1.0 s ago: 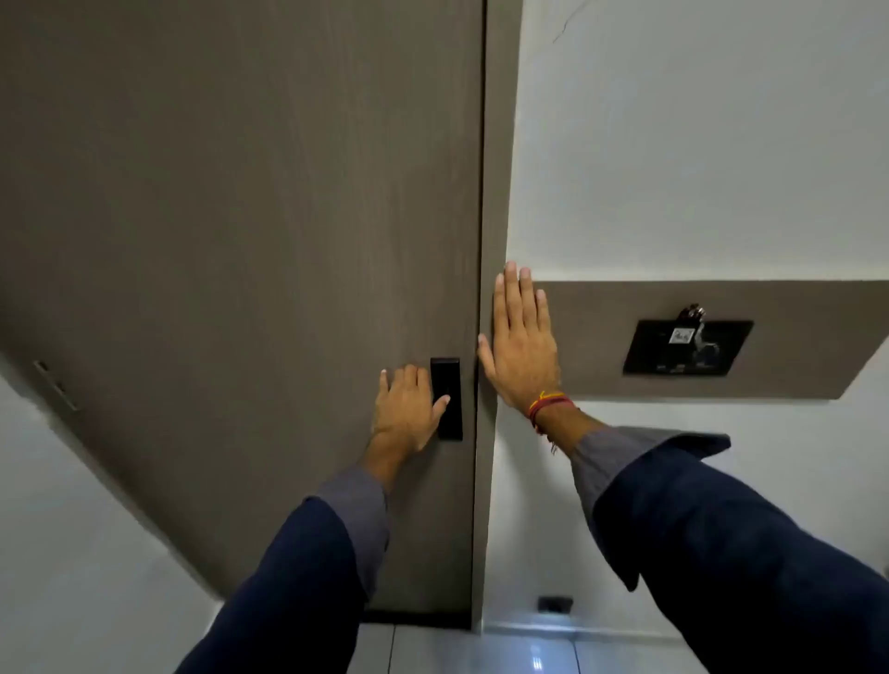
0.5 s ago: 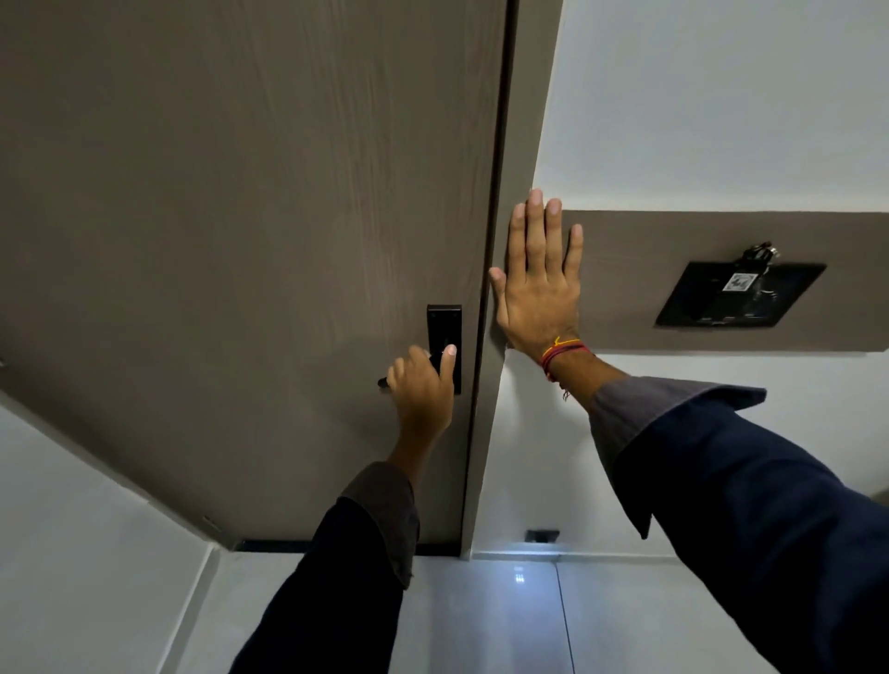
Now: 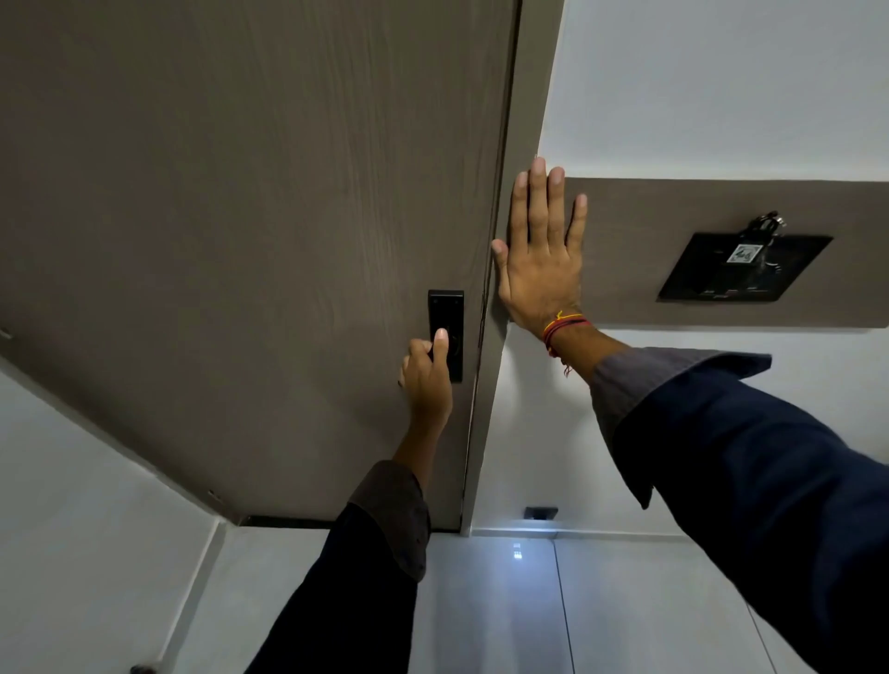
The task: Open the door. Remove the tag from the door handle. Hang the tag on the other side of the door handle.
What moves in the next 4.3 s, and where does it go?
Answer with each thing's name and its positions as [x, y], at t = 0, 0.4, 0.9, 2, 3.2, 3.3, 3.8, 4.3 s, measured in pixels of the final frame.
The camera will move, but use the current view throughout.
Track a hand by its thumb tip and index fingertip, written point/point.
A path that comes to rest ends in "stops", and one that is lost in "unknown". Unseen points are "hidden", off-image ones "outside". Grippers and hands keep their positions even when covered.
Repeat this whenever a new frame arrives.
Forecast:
brown wooden door: [285, 250] [280, 262] [280, 327] [234, 508] [209, 488] [209, 488] hidden hidden
white do-not-disturb tag: hidden hidden hidden [391, 530] [463, 476] [498, 474] [811, 518] outside
left hand: [437, 337]/[438, 361] [449, 361]/[421, 374] [433, 434]/[403, 447] [345, 647]/[284, 627] [508, 543]/[435, 505] [516, 520]/[449, 494] [781, 517]/[777, 507] outside
right hand: [501, 226]/[533, 172] [519, 252]/[530, 189] [532, 287]/[546, 224] [517, 334]/[509, 261] [453, 403]/[438, 393] [505, 398]/[501, 401] [809, 516]/[800, 516] outside

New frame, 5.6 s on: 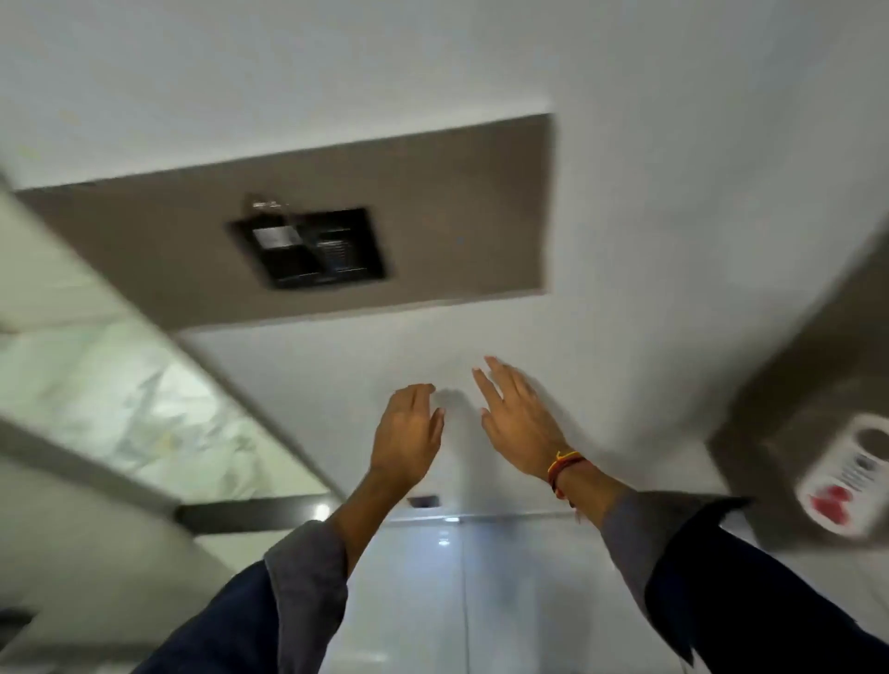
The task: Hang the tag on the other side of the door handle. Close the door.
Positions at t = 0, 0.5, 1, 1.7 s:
left hand: [440, 409]/[431, 390] outside outside [94, 409]/[62, 414]
right hand: [486, 409]/[482, 365] outside outside outside

